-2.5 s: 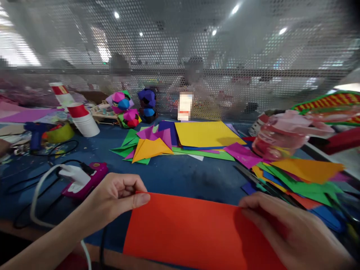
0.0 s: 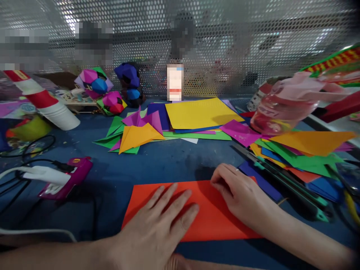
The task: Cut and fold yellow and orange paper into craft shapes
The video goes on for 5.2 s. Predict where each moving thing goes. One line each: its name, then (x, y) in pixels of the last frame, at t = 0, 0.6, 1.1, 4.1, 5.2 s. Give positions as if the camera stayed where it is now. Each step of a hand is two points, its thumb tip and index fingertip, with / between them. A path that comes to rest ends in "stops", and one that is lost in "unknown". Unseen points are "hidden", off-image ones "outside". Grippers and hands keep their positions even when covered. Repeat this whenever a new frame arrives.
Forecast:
orange-red folded paper sheet: (197, 211) (200, 210) (197, 215) (203, 210) (204, 203)
left hand: (190, 262)/(199, 208) (194, 251)/(199, 207) (185, 215)/(202, 201) (183, 234)/(201, 210) unknown
right hand: (221, 179)/(218, 188) (220, 180)/(217, 187) (221, 183)/(216, 184) (254, 185)/(259, 191) (179, 227)/(171, 197)

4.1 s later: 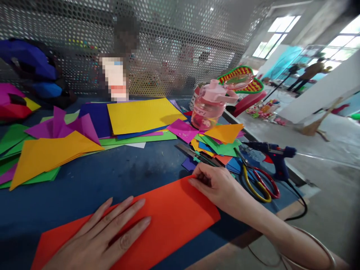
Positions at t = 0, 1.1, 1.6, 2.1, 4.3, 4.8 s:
orange-red folded paper sheet: (149, 224) (147, 218) (146, 213) (145, 223) (147, 223) (149, 226)
right hand: (193, 179)/(196, 183) (113, 266)/(100, 231) outside/(109, 227) (130, 259)/(126, 214) (155, 235)/(147, 198) outside/(160, 198)

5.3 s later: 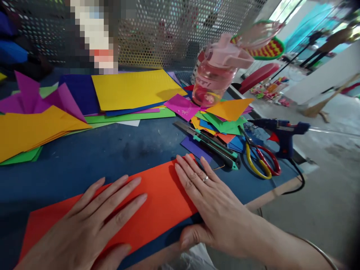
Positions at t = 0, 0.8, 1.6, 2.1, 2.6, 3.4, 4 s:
orange-red folded paper sheet: (138, 212) (139, 208) (128, 209) (127, 211) (127, 205) (135, 201) (133, 201)
left hand: (123, 231)/(145, 201) (124, 232)/(147, 199) outside/(162, 223) outside/(126, 246) outside/(122, 237) outside/(104, 236) outside/(51, 269)
right hand: (178, 256)/(175, 169) outside/(149, 176) outside/(151, 175) (153, 267)/(148, 175) (148, 236)/(143, 173) (150, 230)/(143, 172) (153, 224)/(145, 173)

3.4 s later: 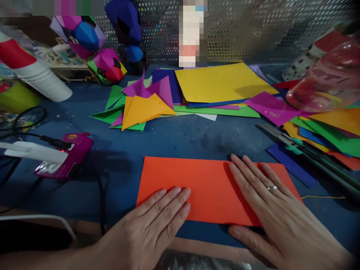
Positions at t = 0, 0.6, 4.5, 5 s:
orange-red folded paper sheet: (211, 191) (211, 190) (200, 187) (200, 187)
left hand: (178, 259)/(188, 207) (150, 268)/(152, 209) outside/(201, 220) (180, 256)/(197, 221)
right hand: (225, 224)/(230, 168) (226, 220)/(229, 169) (328, 188)/(315, 160) outside

